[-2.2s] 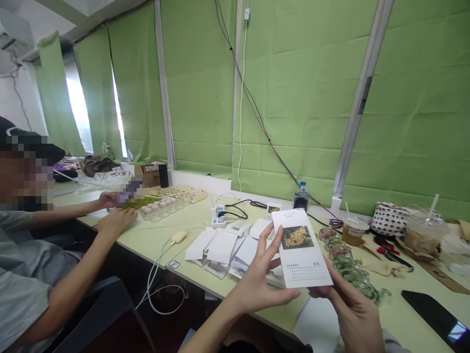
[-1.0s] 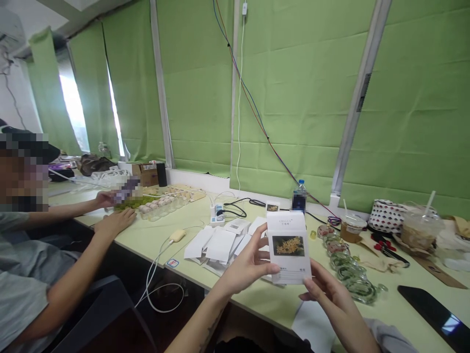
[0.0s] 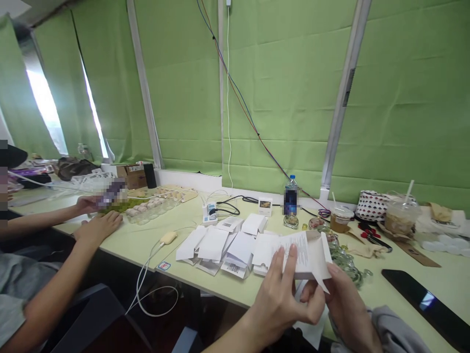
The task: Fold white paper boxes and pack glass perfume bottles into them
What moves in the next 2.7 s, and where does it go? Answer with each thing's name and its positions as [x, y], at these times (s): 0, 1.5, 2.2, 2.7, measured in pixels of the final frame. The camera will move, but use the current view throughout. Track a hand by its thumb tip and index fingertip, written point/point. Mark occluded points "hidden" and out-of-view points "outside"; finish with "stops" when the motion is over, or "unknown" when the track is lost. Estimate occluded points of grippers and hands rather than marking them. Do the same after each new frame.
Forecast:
white perfume box with flower picture: [292, 256] [291, 274] [274, 244] [264, 279]
plain white paper box insert: [312, 322] [312, 322] [303, 304] [301, 288]
left hand: [303, 285]/[317, 281] [283, 264]/[275, 231] [267, 240]/[255, 219] [267, 258]/[267, 238]
right hand: [324, 262]/[306, 260] [307, 266]/[294, 258] [308, 328]/[292, 288] [328, 316]/[313, 300]

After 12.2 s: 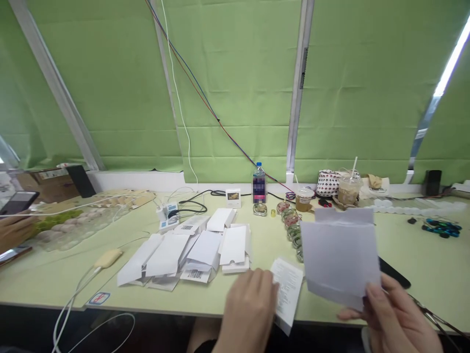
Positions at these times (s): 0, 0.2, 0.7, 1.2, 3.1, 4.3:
white perfume box with flower picture: [286, 292] [288, 282] [264, 271] [254, 291] [257, 277] [257, 277]
plain white paper box insert: hidden [354, 255] [290, 260] [285, 277] [306, 290] [310, 334]
left hand: [271, 287]/[268, 281] [304, 315]/[285, 259] [256, 289]/[245, 243] [262, 307]/[227, 260] [307, 321]/[305, 296] [306, 338]/[297, 290]

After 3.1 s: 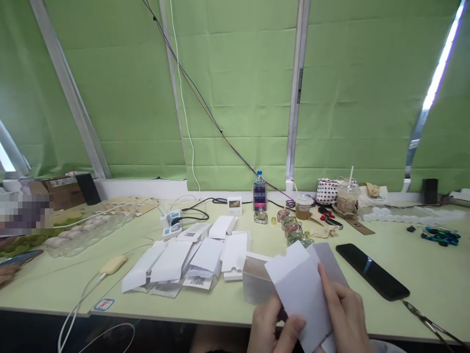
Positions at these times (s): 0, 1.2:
plain white paper box insert: [305, 292] [309, 334]
left hand: [305, 319]/[304, 298] [306, 340]/[297, 292]
right hand: [314, 311]/[325, 268] [303, 343]/[303, 285]

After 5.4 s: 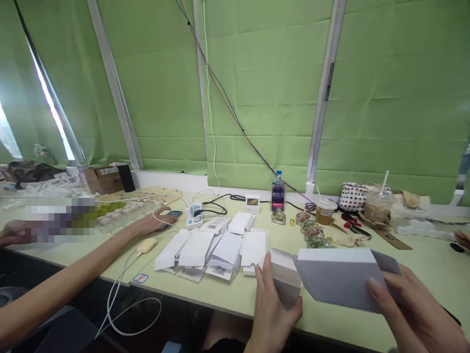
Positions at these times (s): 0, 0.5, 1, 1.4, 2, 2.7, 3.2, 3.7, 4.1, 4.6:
white perfume box with flower picture: [285, 279] [285, 285] [288, 290] [288, 294] [290, 292] [288, 296] [290, 293] [287, 291] [287, 288] [285, 276]
plain white paper box insert: [344, 277] [300, 252] [290, 268] [293, 264] [291, 266] [285, 272] [288, 272] [286, 273] [288, 275] [286, 268]
left hand: [291, 298]/[266, 256] [291, 298]/[264, 251] [292, 298]/[267, 253] [292, 300]/[266, 258] [294, 302]/[266, 260] [294, 300]/[266, 268] [290, 304]/[270, 272] [290, 300]/[273, 277] [289, 297]/[273, 262] [289, 286]/[276, 259]
right hand: [364, 281]/[359, 277] [318, 250]/[311, 251] [311, 266]/[303, 269] [305, 255]/[295, 252] [294, 254]/[297, 258] [291, 284]/[290, 284] [300, 264]/[287, 258] [294, 258]/[291, 263] [290, 258]/[288, 267] [351, 240]/[344, 241]

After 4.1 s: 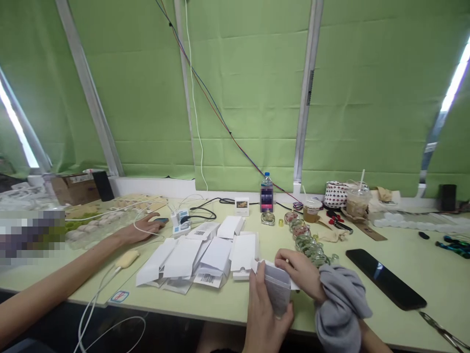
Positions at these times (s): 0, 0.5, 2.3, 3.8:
white perfume box with flower picture: [277, 291] [273, 280] [271, 291] [282, 257]
left hand: [279, 300]/[263, 266] [279, 289]/[265, 263] unknown
right hand: [279, 261]/[278, 270] [335, 238]/[329, 240] [259, 319]/[265, 258] [325, 260]/[322, 265]

